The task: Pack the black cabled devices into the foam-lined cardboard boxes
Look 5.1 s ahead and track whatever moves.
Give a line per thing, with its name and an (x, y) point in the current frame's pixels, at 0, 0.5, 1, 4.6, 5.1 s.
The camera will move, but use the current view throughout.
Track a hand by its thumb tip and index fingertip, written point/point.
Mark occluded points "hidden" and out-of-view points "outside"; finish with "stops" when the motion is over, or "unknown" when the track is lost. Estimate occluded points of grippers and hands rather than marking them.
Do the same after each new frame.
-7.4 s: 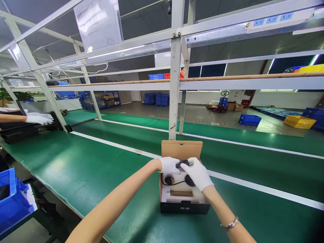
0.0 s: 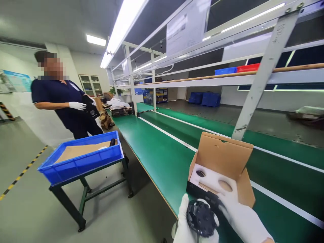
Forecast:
black round device with cable: (201, 217) outside outside (273, 183) (255, 209)
left hand: (186, 193)/(204, 207) (240, 218)/(259, 230) (261, 226)/(281, 236) (202, 228)/outside unknown
right hand: (220, 203)/(215, 195) outside/(265, 224) outside/(274, 233) (270, 195)/(271, 186) (252, 205)/(253, 200)

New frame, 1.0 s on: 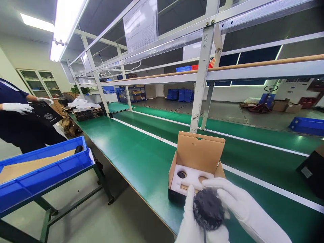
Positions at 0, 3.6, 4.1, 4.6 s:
black round device with cable: (208, 209) (203, 154) (205, 177) (198, 179)
left hand: (192, 185)/(206, 188) (160, 203)/outside unknown
right hand: (212, 188)/(201, 187) (200, 163)/(200, 156) (203, 175)/(204, 171) (203, 176)/(201, 173)

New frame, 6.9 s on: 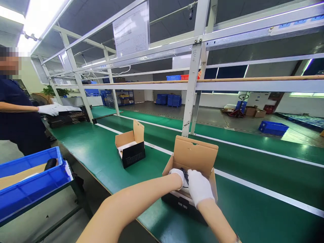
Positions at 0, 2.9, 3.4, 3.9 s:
black round device with cable: (186, 177) (284, 169) stops
black round device with cable: hidden hidden (240, 239) (223, 239)

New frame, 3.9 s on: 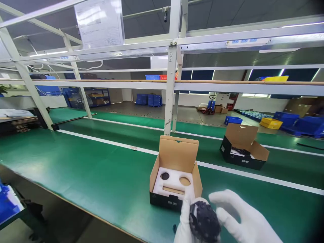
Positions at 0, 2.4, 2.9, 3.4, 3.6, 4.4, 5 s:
black round device with cable: (204, 220) (198, 162) (181, 175) (184, 179) (184, 179) (186, 179) (176, 166)

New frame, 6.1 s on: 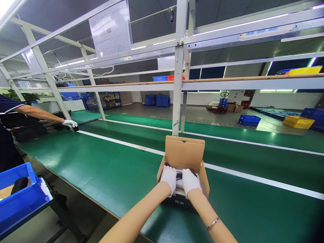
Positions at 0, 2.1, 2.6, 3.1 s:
black round device with cable: (179, 175) (227, 148) stops
right hand: (186, 193)/(183, 177) outside unknown

